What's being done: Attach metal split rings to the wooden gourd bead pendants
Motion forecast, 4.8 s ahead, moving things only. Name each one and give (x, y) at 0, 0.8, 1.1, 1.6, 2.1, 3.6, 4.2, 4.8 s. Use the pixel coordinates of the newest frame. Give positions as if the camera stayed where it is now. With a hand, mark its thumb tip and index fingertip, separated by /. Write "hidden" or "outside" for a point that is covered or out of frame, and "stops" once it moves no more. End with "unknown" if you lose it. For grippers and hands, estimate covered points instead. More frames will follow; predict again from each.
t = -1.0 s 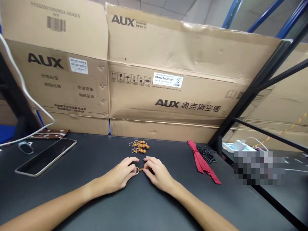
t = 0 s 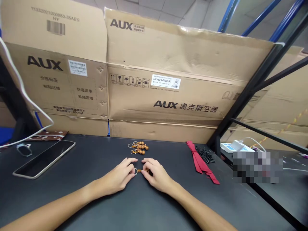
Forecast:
wooden gourd bead pendant: (144, 171) (144, 172) (146, 168) (142, 156) (142, 156) (142, 156) (142, 158) (143, 164)
metal split ring: (135, 171) (134, 173) (133, 172) (130, 155) (130, 155) (130, 155) (136, 166) (140, 176)
left hand: (134, 174)/(133, 177) (134, 176)/(133, 178) (132, 175)/(130, 177) (130, 166)/(128, 150) (130, 166)/(128, 151) (129, 163)/(128, 150) (133, 182)/(140, 166) (133, 192)/(143, 178)
right hand: (143, 172)/(143, 173) (143, 173)/(143, 174) (147, 175)/(149, 176) (149, 162)/(149, 154) (147, 167)/(149, 153) (150, 164)/(151, 153) (146, 171)/(143, 159) (146, 173)/(145, 173)

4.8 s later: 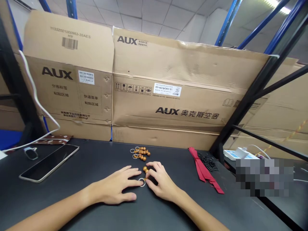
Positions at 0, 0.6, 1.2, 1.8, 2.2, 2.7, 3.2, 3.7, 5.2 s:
wooden gourd bead pendant: (145, 170) (148, 184) (148, 181) (147, 181) (147, 182) (153, 168) hidden hidden (161, 166)
metal split ring: (142, 182) (139, 180) (139, 181) (139, 182) (139, 183) (131, 169) (129, 164) (126, 160) (126, 160)
wooden gourd bead pendant: (142, 157) (142, 157) (142, 157) (142, 157) (142, 157) (142, 157) (145, 159) (144, 160) (143, 180)
metal split ring: (135, 157) (135, 157) (135, 157) (135, 157) (135, 157) (135, 157) (138, 160) (141, 162) hidden
left hand: (135, 199)/(145, 185) (136, 182)/(137, 188) (136, 183)/(137, 188) (137, 186)/(138, 190) (137, 185)/(138, 190) (131, 170)/(130, 174) (134, 174)/(138, 165) (138, 180)/(141, 168) (137, 181)/(137, 182)
right hand: (148, 180)/(147, 180) (143, 184)/(143, 185) (145, 180)/(145, 182) (146, 180)/(146, 182) (146, 180)/(146, 183) (154, 166)/(153, 169) (147, 173)/(145, 169) (147, 171)/(144, 160) (143, 182)/(142, 181)

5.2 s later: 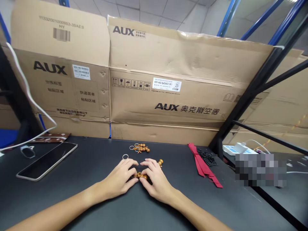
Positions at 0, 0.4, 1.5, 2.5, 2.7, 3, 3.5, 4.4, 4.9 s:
metal split ring: (125, 157) (125, 157) (125, 157) (125, 157) (125, 157) (125, 157) (125, 157) (123, 152) (121, 151)
wooden gourd bead pendant: (142, 176) (145, 172) (143, 178) (143, 176) (144, 173) (143, 178) (151, 166) (152, 161) (157, 154)
left hand: (136, 177)/(136, 178) (135, 174)/(134, 177) (136, 178)/(139, 182) (136, 178)/(136, 182) (136, 178)/(137, 182) (136, 178)/(136, 181) (134, 172)/(133, 177) (126, 163)/(130, 156) (131, 157)/(132, 148)
right hand: (143, 179)/(141, 177) (145, 173)/(144, 172) (142, 180)/(141, 179) (143, 178)/(142, 177) (145, 173)/(144, 173) (143, 179)/(142, 177) (150, 167)/(149, 168) (155, 161)/(149, 157) (156, 155)/(152, 151)

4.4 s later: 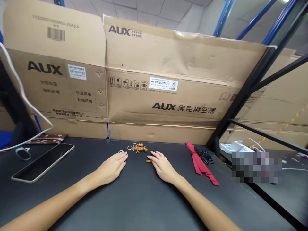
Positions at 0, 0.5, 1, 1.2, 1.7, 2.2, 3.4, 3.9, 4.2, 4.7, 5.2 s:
wooden gourd bead pendant: (149, 161) (155, 153) stops
wooden gourd bead pendant: (139, 149) (139, 149) (137, 160) (138, 165) (144, 174) (144, 174) (144, 170) (150, 155) hidden hidden hidden
metal split ring: (129, 148) (130, 147) (136, 164) (140, 175) (136, 172) (136, 173) (136, 171) (126, 157) stops
wooden gourd bead pendant: (144, 150) (144, 150) (144, 150) (144, 150) (144, 150) (144, 150) (144, 150) (144, 150) (144, 150) (139, 161) (141, 166)
metal split ring: hidden hidden (135, 149) (135, 149) (135, 149) (135, 149) (135, 149) (135, 149) (135, 149) (141, 174) (138, 179)
left hand: (125, 163)/(129, 156) (129, 158)/(130, 148) (136, 180)/(144, 175) (137, 181)/(144, 180) (136, 175)/(135, 177) (135, 174)/(135, 176) (134, 172)/(134, 177) (126, 157)/(125, 160) (135, 159)/(138, 151) (136, 182)/(145, 181) (137, 182)/(142, 185)
right hand: (153, 161)/(148, 157) (154, 155)/(150, 151) (145, 169)/(140, 162) (145, 171)/(139, 169) (142, 176)/(142, 176) (141, 174)/(142, 176) (145, 166)/(145, 169) (151, 156)/(150, 157) (147, 158)/(147, 159) (146, 167)/(137, 163) (143, 173)/(140, 174)

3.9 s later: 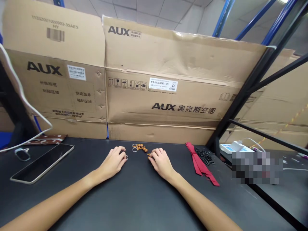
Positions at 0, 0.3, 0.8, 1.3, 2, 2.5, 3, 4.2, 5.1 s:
wooden gourd bead pendant: (150, 155) hidden hidden hidden (158, 159) stops
wooden gourd bead pendant: (144, 149) (144, 149) (139, 161) (140, 167) (143, 171) (142, 173) (143, 171) (152, 156) hidden
metal split ring: (135, 150) (135, 149) (140, 175) (138, 179) (137, 173) (135, 174) (135, 172) (123, 153) (123, 151)
wooden gourd bead pendant: (141, 146) (141, 146) (141, 146) (141, 146) (141, 146) (141, 146) (141, 146) (141, 146) (142, 170)
metal split ring: (134, 146) (134, 146) (134, 146) (134, 146) (134, 146) (134, 146) (134, 146) (134, 146) (139, 167)
left hand: (126, 157)/(125, 160) (135, 159)/(138, 152) (136, 183)/(144, 181) (137, 182)/(141, 185) (135, 174)/(136, 179) (135, 173)/(136, 177) (134, 174)/(135, 178) (125, 157)/(125, 155) (138, 185)/(144, 174)
right hand: (150, 156)/(150, 157) (147, 158)/(146, 160) (146, 168)/(137, 164) (143, 173)/(140, 174) (143, 171)/(143, 173) (142, 171)/(142, 173) (142, 170)/(142, 172) (149, 159)/(150, 153) (145, 169)/(138, 164)

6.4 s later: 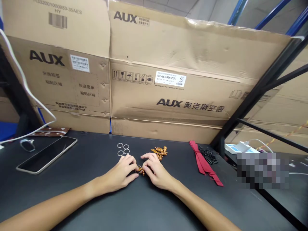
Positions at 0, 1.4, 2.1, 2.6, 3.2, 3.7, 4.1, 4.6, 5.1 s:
wooden gourd bead pendant: (141, 171) (141, 171) (139, 168) (142, 172) (140, 171) (140, 174) (141, 177) stops
left hand: (138, 174)/(139, 174) (135, 161)/(134, 168) (141, 174)/(143, 170) (140, 168)/(139, 172) (139, 163)/(137, 171) (137, 164)/(136, 172) (139, 167)/(137, 173) stops
right hand: (145, 166)/(144, 172) (141, 172)/(140, 173) (141, 165)/(141, 169) (143, 164)/(144, 168) (141, 168)/(142, 167) (143, 169)/(142, 173) (141, 170)/(140, 174) (140, 172)/(141, 175) (139, 172)/(139, 171)

